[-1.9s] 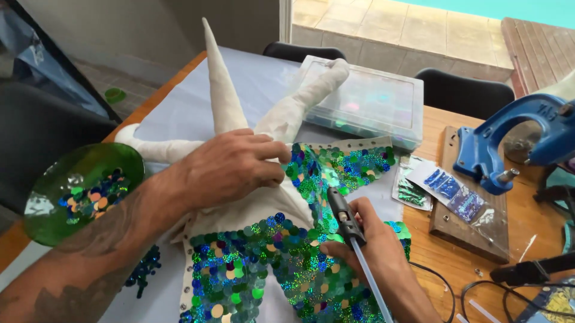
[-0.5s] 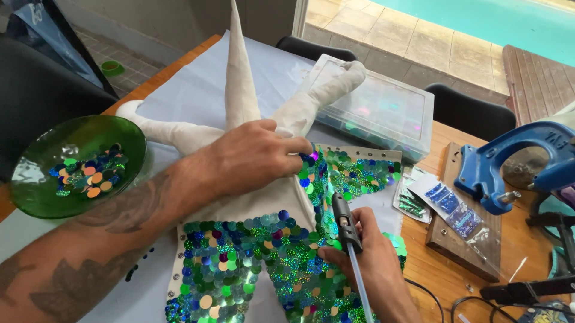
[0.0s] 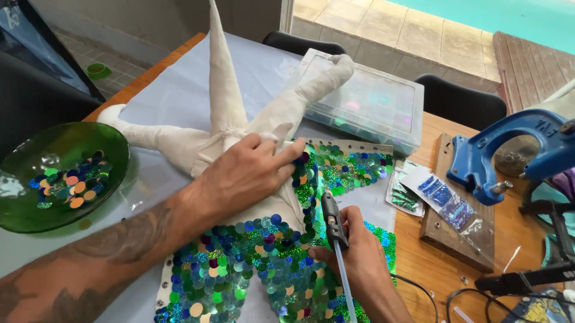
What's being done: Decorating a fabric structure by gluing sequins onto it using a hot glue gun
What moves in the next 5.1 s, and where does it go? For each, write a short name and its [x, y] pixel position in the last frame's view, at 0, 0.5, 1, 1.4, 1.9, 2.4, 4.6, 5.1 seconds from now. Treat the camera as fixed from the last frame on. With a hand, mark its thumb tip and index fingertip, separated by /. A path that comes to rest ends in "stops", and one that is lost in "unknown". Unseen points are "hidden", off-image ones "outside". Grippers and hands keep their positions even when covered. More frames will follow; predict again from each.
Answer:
black hot glue gun: [333, 221] [346, 212] [335, 207] [337, 218] [326, 220] [317, 221] hidden hidden
white horned fabric structure with sequins: [259, 208] [254, 195] stops
dark green round sequin: hidden hidden hidden hidden hidden hidden [72, 268] [52, 269]
left hand: [280, 165]/[282, 166] [276, 183]/[280, 184] [266, 243]/[278, 222] [245, 216]/[269, 207] [248, 223]/[264, 218] [260, 245]/[276, 233] [70, 284]/[75, 268] [51, 274]/[52, 261]
right hand: [308, 252]/[339, 230] [315, 228]/[348, 221] [301, 222]/[337, 212] [306, 231]/[331, 217] [297, 233]/[329, 224] [287, 243]/[321, 227] unknown

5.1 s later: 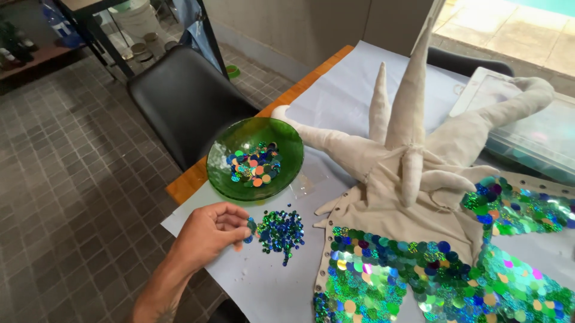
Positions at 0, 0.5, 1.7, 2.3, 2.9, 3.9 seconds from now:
black hot glue gun: hidden [557, 306] [534, 285] [543, 288] [550, 289] outside
dark green round sequin: [251, 227] [326, 237] [473, 253] [468, 256] [468, 260] [453, 254]
left hand: [251, 231]/[250, 221] [319, 240]/[320, 236] [468, 249]/[469, 249] [465, 250]/[463, 249] [463, 254]/[464, 250] [467, 258]/[459, 253]

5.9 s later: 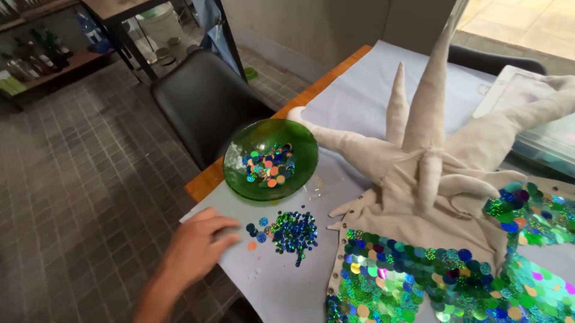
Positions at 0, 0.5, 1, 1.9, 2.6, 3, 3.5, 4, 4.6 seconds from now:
black hot glue gun: hidden hidden outside [541, 283] [556, 285] [550, 285] [551, 285] [556, 287] outside
teal green round sequin: [263, 222] [263, 214] [325, 223] [478, 246] [481, 252] [477, 252] [480, 249] [490, 257] [491, 262]
left hand: [234, 234]/[239, 223] [262, 220]/[252, 218] [270, 223]/[274, 218] [475, 240]/[472, 239] [477, 245]/[474, 242] [473, 245]/[469, 242] [479, 241]/[476, 238] [487, 246]/[491, 250] [488, 253]/[482, 257]

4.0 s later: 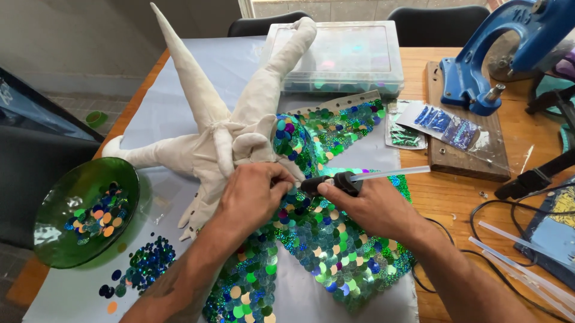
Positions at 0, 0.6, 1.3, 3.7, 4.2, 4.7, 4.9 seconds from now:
black hot glue gun: [332, 185] [347, 181] [359, 178] hidden hidden [370, 193] [365, 194]
glittery blue round sequin: [125, 291] [125, 291] [125, 291] [125, 291] [136, 275] [127, 265] [139, 266]
left hand: [288, 182]/[294, 182] [299, 185]/[296, 190] [290, 201]/[298, 192] [91, 273]/[103, 266] [135, 281]/[137, 265] [121, 276]/[128, 256] [128, 278]/[139, 264]
right hand: [321, 187]/[344, 214] [333, 178]/[356, 205] [346, 181]/[361, 206] unknown

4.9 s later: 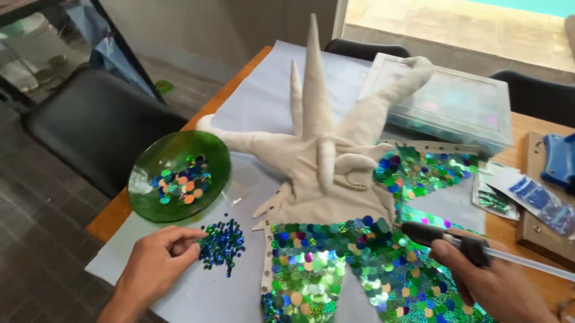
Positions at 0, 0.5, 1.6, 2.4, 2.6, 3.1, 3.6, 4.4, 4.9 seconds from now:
black hot glue gun: [447, 240] [408, 220] [419, 220] [429, 219] [448, 220] [512, 224] [552, 224] outside outside
glittery blue round sequin: [204, 238] [256, 230] [370, 212] [378, 216] [377, 216] [377, 216] [377, 216] hidden hidden
left hand: [195, 246]/[205, 236] [248, 237]/[252, 228] [366, 214]/[361, 211] [373, 215]/[370, 215] [368, 213]/[365, 212] [356, 238]/[376, 214] [368, 249]/[385, 224] [370, 255]/[392, 231] [386, 256]/[393, 227]
right hand: [432, 238]/[459, 284] [409, 231]/[407, 237] [413, 224]/[412, 241] [425, 224]/[429, 244] [441, 223]/[449, 249] [495, 228]/[481, 235] [534, 230]/[508, 228] outside outside

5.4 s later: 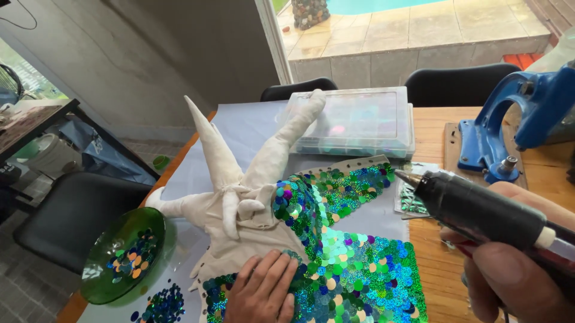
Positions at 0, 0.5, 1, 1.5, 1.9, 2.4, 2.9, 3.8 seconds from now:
black hot glue gun: [490, 218] [481, 205] [307, 255] [279, 272] [285, 270] [303, 263] [289, 257] [300, 260]
white horned fabric structure with sequins: [252, 235] [252, 235] [252, 235] [244, 244] [240, 244] [250, 242] [245, 241] [245, 240]
left hand: [292, 292]/[297, 262] [254, 289]/[252, 271] [209, 290]/[198, 289] [206, 298]/[196, 297] [190, 274]/[187, 271] [206, 255]/[206, 254] [196, 250]/[200, 255] [207, 270]/[203, 274]
right hand: [478, 238]/[449, 244] [442, 232]/[432, 230] [287, 264]/[290, 247] [262, 274]/[279, 255] [263, 266]/[284, 254] [282, 262]/[297, 249] [271, 257]/[289, 249] [282, 262]/[297, 255]

